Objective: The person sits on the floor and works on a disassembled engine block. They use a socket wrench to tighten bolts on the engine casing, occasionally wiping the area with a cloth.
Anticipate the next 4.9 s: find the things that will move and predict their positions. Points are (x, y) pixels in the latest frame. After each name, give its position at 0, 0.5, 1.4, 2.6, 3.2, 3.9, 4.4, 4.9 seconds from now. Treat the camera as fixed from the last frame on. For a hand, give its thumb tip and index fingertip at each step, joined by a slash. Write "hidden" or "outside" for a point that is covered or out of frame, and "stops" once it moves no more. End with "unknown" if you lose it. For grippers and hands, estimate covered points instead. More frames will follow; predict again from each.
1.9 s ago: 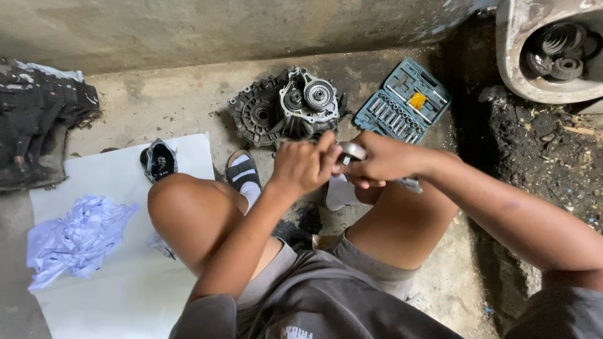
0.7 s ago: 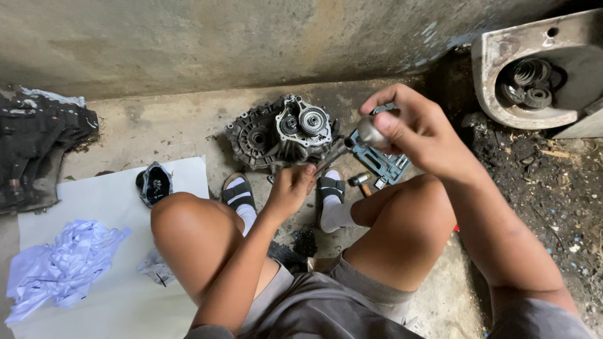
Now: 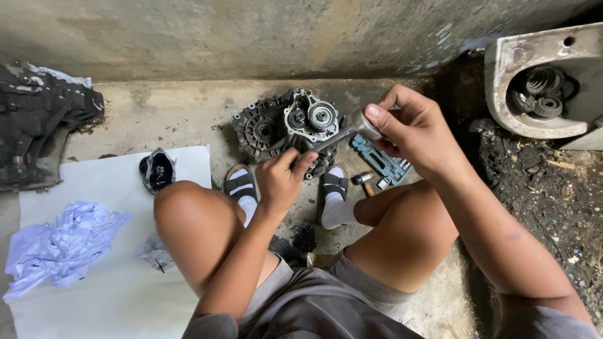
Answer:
chrome ratchet wrench with extension: (360, 126) (372, 141) (363, 180) (333, 75) (335, 84) (330, 89) (338, 86) (340, 85)
left hand: (314, 154)/(299, 164) (331, 182)/(326, 208) (338, 179)/(340, 205) (328, 63)/(331, 74) (336, 64)/(331, 77) (334, 66)/(330, 78) (330, 65)/(332, 75) (328, 61)/(324, 77)
right hand: (373, 110)/(379, 120) (381, 161)/(373, 135) (381, 201)/(377, 173) (328, 72)/(332, 62) (340, 92)/(332, 90) (334, 98)/(322, 95) (345, 90)/(348, 93) (346, 92)/(356, 96)

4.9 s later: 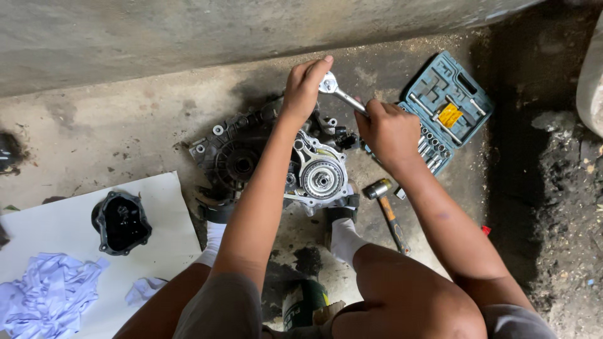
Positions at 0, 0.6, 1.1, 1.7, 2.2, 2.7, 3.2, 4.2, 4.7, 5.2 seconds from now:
chrome ratchet wrench with extension: (349, 99) (347, 94) (348, 93) (348, 91) (343, 80) (345, 75) (348, 70) (326, 112) (333, 91) (331, 75)
left hand: (326, 59)/(322, 83) (325, 53)/(326, 74) (324, 50)/(331, 67) (324, 52)/(330, 71) (305, 55)/(313, 49) (316, 60)/(323, 67) (310, 56)/(326, 76) (297, 53)/(313, 81) (303, 47)/(314, 65) (301, 54)/(319, 75)
right hand: (358, 112)/(373, 118) (357, 107)/(370, 107) (357, 102)/(369, 103) (358, 101)/(370, 102) (355, 75)/(350, 59) (361, 73)/(376, 72) (368, 66)/(364, 57) (332, 135)/(332, 114) (341, 107)/(341, 94) (346, 77)/(338, 67)

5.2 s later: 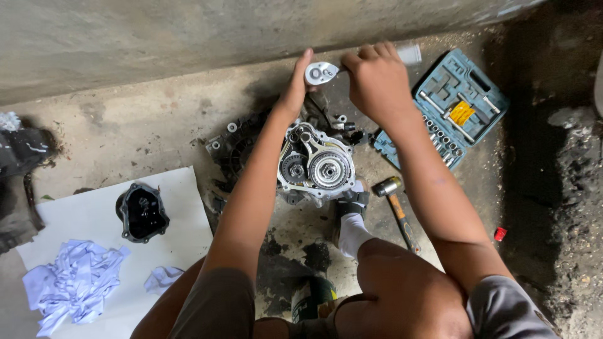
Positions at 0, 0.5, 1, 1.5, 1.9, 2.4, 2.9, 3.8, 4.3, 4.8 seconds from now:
chrome ratchet wrench with extension: (339, 69) (341, 68) (370, 91) (366, 114) (364, 115) (358, 132) (358, 112) (357, 126) (366, 134) (366, 139)
left hand: (310, 50)/(328, 71) (317, 55)/(334, 66) (348, 66)/(351, 94) (356, 77)/(362, 94) (355, 85)/(361, 108) (360, 109)/(355, 114) (361, 89)/(346, 79) (353, 99)/(351, 98) (350, 106)/(355, 110) (355, 111)/(357, 115)
right hand: (353, 69)/(345, 61) (353, 69)/(335, 55) (372, 100)/(358, 76) (362, 126)/(363, 100) (358, 125)/(361, 96) (360, 143)/(359, 124) (365, 131)/(362, 107) (365, 136)/(357, 151) (375, 143)/(369, 163) (377, 149)/(378, 172)

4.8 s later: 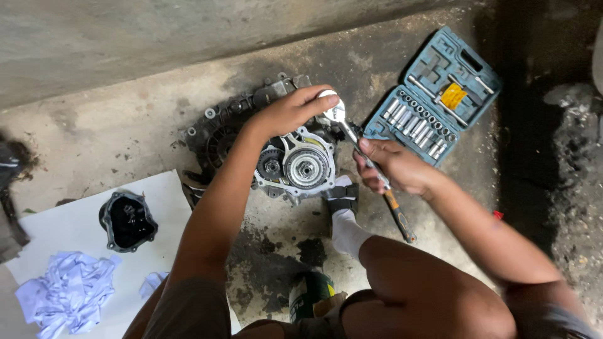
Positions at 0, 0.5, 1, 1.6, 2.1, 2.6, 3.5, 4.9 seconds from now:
chrome ratchet wrench with extension: (350, 132) (347, 133) (352, 135) (347, 137) (319, 133) (328, 140) (328, 140) (334, 142)
left hand: (335, 102)/(339, 106) (332, 100)/(335, 110) (336, 102)/(337, 107) (338, 98)/(341, 106) (342, 86)/(344, 104) (330, 93)/(337, 94) (332, 92)/(340, 95) (340, 100)/(345, 108)
right hand: (362, 141)/(364, 165) (354, 141)/(372, 173) (355, 150)/(378, 175) (362, 155)/(353, 173) (312, 151)/(292, 169) (330, 171)/(307, 181) (334, 169)/(317, 193) (338, 158)/(333, 198)

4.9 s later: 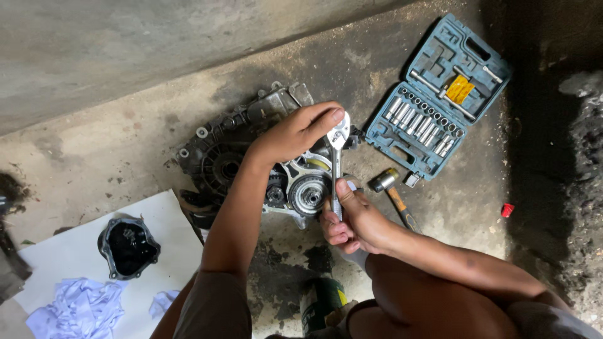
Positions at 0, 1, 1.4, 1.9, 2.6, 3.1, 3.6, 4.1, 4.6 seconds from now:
chrome ratchet wrench with extension: (336, 160) (339, 166) (370, 117) (350, 143) (334, 93) (331, 115) (326, 95) stops
left hand: (340, 116)/(345, 121) (308, 116)/(315, 132) (335, 125)/(331, 115) (340, 94)/(344, 100) (328, 73)/(327, 71) (316, 107)/(318, 98) (319, 102)/(313, 98) (321, 102)/(318, 95) (324, 104)/(320, 96)
right hand: (342, 177)/(339, 220) (378, 175)/(372, 208) (411, 108)/(410, 98) (349, 162)/(354, 150) (344, 114)/(338, 82) (326, 130)/(329, 93) (342, 119)/(335, 74) (349, 110)/(329, 87) (349, 109)/(328, 82)

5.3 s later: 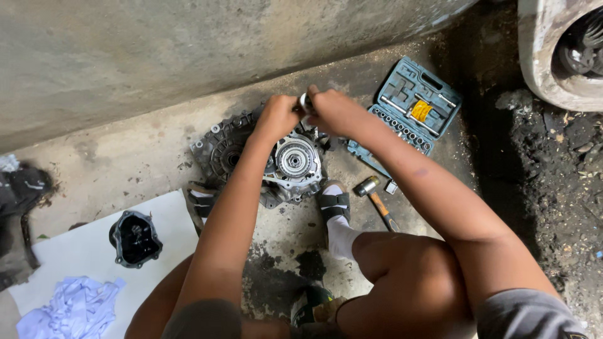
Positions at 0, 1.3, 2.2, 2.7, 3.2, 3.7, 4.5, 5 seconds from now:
chrome ratchet wrench with extension: (309, 106) (306, 105) (311, 99) (314, 97) (321, 80) (284, 70) (274, 80) (267, 83)
left hand: (302, 111)/(301, 108) (304, 111)/(300, 107) (309, 110)/(304, 107) (311, 115)/(306, 109) (311, 95)/(302, 92) (272, 89)/(267, 85) (267, 94)/(266, 89) (260, 89)/(267, 86)
right hand: (311, 120)/(312, 99) (321, 109)/(306, 94) (325, 106)/(316, 94) (328, 101)/(307, 90) (333, 89)/(310, 64) (288, 86)/(265, 49) (270, 92)/(257, 56) (268, 97)/(251, 60)

